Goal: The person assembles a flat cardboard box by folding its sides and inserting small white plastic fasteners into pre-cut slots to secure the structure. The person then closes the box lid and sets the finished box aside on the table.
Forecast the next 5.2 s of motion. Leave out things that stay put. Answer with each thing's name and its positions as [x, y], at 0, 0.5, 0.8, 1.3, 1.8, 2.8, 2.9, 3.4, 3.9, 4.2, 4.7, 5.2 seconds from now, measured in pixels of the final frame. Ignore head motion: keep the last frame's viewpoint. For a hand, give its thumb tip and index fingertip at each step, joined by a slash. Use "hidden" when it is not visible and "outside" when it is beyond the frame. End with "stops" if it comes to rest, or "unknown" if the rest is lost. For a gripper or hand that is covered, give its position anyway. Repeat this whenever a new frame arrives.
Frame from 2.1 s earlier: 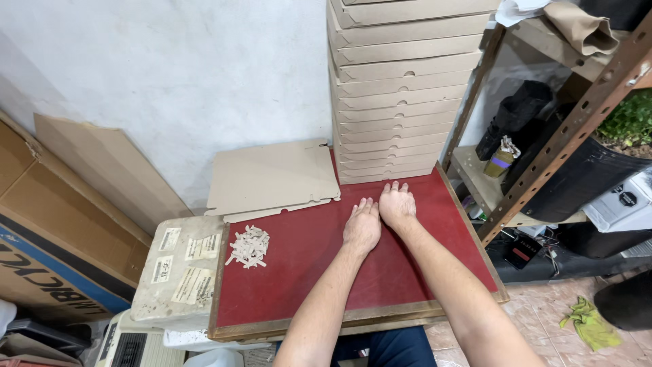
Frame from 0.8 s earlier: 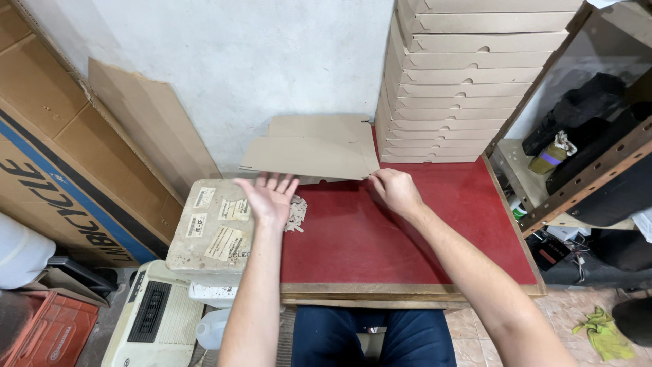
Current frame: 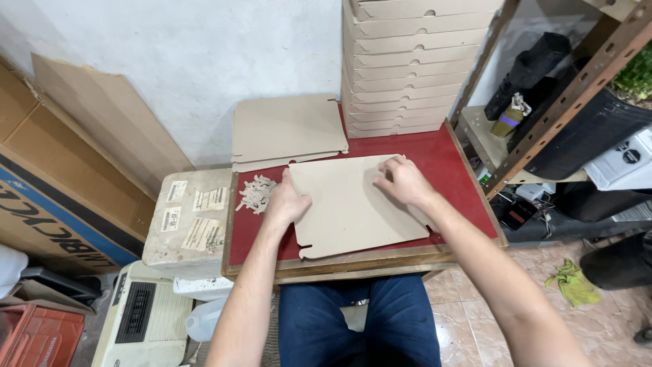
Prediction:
brown die-cut cardboard box sheet: [354, 204] [363, 209] [363, 209] [364, 208] [364, 210] [364, 211] [364, 212] [365, 215] [364, 217] [366, 216] [367, 216] [361, 212]
left hand: [307, 199]/[288, 171] [351, 186]/[342, 164] [354, 185]/[341, 164] [352, 186]/[344, 163] [356, 187]/[343, 163] [354, 188]/[345, 166] [354, 188]/[345, 168] [356, 189]/[349, 187] [355, 189]/[345, 186] [356, 188]/[339, 183] [356, 192]/[356, 179] [312, 185]/[313, 183]
right hand: [375, 180]/[380, 169] [358, 186]/[365, 159] [360, 184]/[370, 160] [363, 181]/[371, 157] [362, 185]/[370, 159] [364, 184]/[367, 164] [364, 184]/[367, 166] [365, 185]/[365, 182] [371, 186]/[372, 179] [390, 185]/[400, 179] [366, 190]/[364, 181] [364, 188]/[361, 180]

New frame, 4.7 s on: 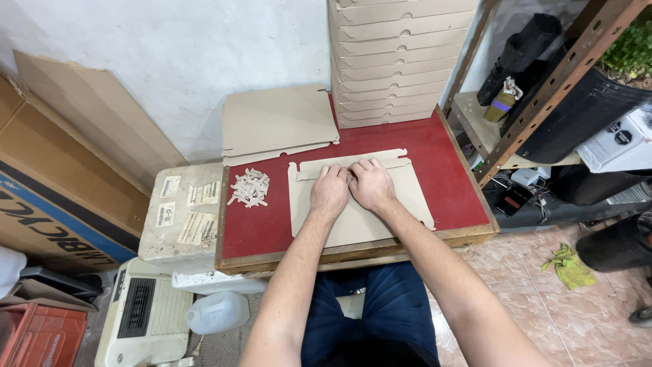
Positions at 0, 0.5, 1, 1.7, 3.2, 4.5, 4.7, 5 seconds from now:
brown die-cut cardboard box sheet: [357, 207] [349, 204] [349, 202] [352, 201] [375, 220] [358, 233] stops
brown die-cut cardboard box sheet: [357, 198] [357, 198] [357, 198] [357, 198] [365, 191] [372, 196] stops
left hand: [344, 183]/[344, 170] [300, 177]/[301, 175] [258, 173]/[259, 173] [304, 183]/[299, 173] [327, 192]/[322, 172] [345, 183]/[331, 166] [344, 182]/[332, 164] [341, 183]/[331, 161]
right hand: [353, 181]/[351, 171] [351, 179]/[348, 170] [349, 178]/[348, 170] [359, 172]/[356, 164] [346, 186]/[345, 188] [354, 178]/[360, 163] stops

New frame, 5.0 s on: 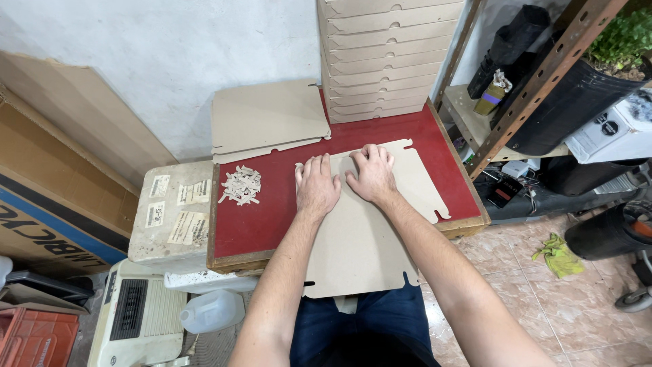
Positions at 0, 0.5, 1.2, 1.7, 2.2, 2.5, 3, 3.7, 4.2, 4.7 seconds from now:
brown die-cut cardboard box sheet: [354, 227] [353, 230] [358, 232] [357, 230] [370, 207] [365, 207] [366, 206] [371, 210] stops
left hand: [337, 178]/[326, 156] [337, 179]/[334, 177] [341, 188]/[331, 173] [350, 181]/[344, 167] [318, 176]/[320, 159] [322, 172]/[325, 153] [350, 173]/[347, 161] [347, 176]/[349, 169] [346, 183]/[348, 169] [359, 181]/[364, 173]
right hand: [348, 175]/[353, 158] [347, 173]/[348, 175] [378, 176]/[377, 174] [393, 165]/[388, 159] [372, 170]/[387, 164] [359, 175]/[366, 159] [360, 174]/[365, 161] [367, 173]/[371, 173] [407, 178]/[408, 175] [393, 184]/[394, 179]

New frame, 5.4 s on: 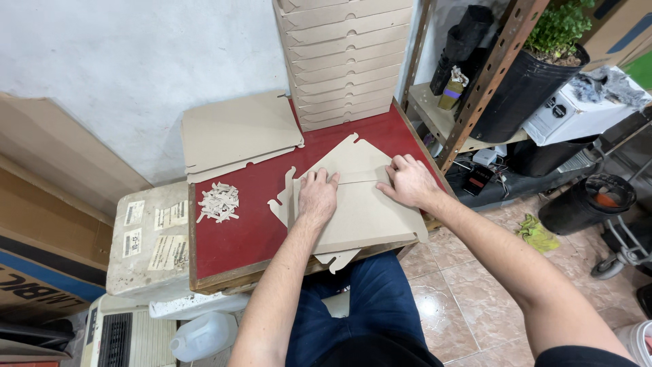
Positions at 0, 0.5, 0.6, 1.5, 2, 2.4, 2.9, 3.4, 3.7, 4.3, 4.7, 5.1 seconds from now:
brown die-cut cardboard box sheet: [359, 212] [357, 212] [356, 209] [348, 243] [350, 245] [352, 242] [352, 241] [346, 239] stops
left hand: [335, 185]/[337, 178] [327, 182]/[324, 182] [320, 181]/[317, 181] [316, 189]/[316, 186] [317, 197]/[318, 197] [312, 200]/[311, 190] [311, 201]/[316, 187] [297, 203]/[286, 176] [297, 205]/[281, 179] [293, 206]/[298, 188] [295, 205]/[300, 186] [298, 205]/[302, 181]
right hand: [382, 186]/[388, 171] [382, 170]/[400, 147] [382, 169]/[396, 147] [332, 188]/[333, 176] [339, 188]/[342, 188] [363, 185]/[365, 184] [361, 185]/[363, 183] [313, 188]/[311, 185] [309, 189]/[308, 187] [307, 186]/[309, 188] [310, 187]/[310, 186] [314, 194]/[309, 187]

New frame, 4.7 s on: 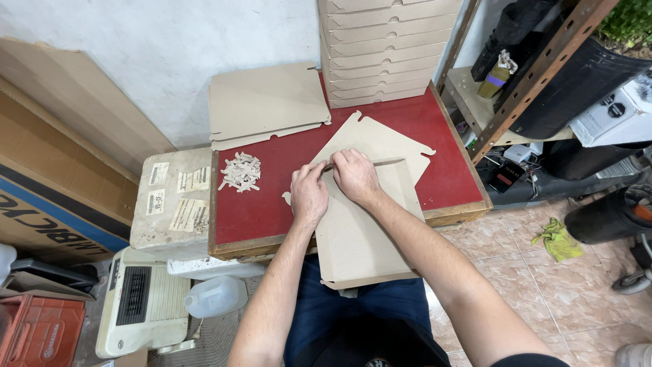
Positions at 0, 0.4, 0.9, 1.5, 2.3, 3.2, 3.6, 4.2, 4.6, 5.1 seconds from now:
brown die-cut cardboard box sheet: [364, 223] [364, 223] [364, 224] [364, 223] [364, 223] [368, 222] [369, 222] [367, 223] [373, 223] [387, 206]
left hand: [319, 183]/[326, 164] [321, 183]/[328, 159] [318, 184]/[319, 159] [315, 176]/[323, 167] [324, 170]/[327, 167] [321, 173]/[328, 160] [324, 164]/[327, 159] [324, 165]/[325, 163] [323, 165]/[325, 162] [322, 157]/[321, 158]
right hand: [336, 166]/[336, 165] [339, 173]/[335, 166] [339, 174]/[336, 171] [341, 172]/[338, 170] [342, 168]/[337, 164] [331, 165]/[335, 166] [330, 164]/[336, 167] [331, 166]/[336, 170] [355, 169]/[362, 165] [323, 200]/[328, 197]

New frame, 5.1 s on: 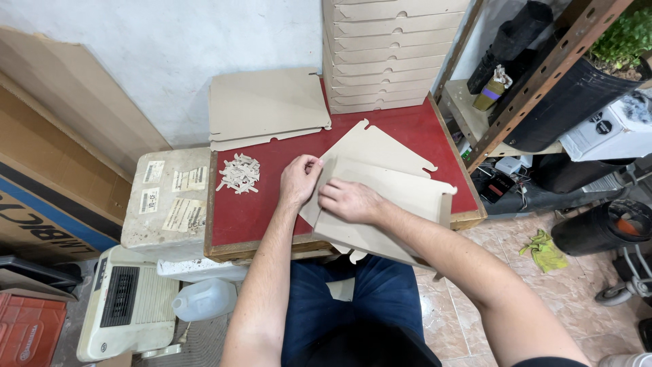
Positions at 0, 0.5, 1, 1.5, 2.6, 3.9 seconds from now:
brown die-cut cardboard box sheet: [383, 212] [382, 199] [382, 199] [382, 198] [382, 197] [387, 199]
right hand: [320, 204]/[325, 202] [332, 174]/[332, 161] [329, 171]/[327, 167] [331, 172]/[328, 170] [334, 172]/[329, 166] [326, 171]/[330, 171]

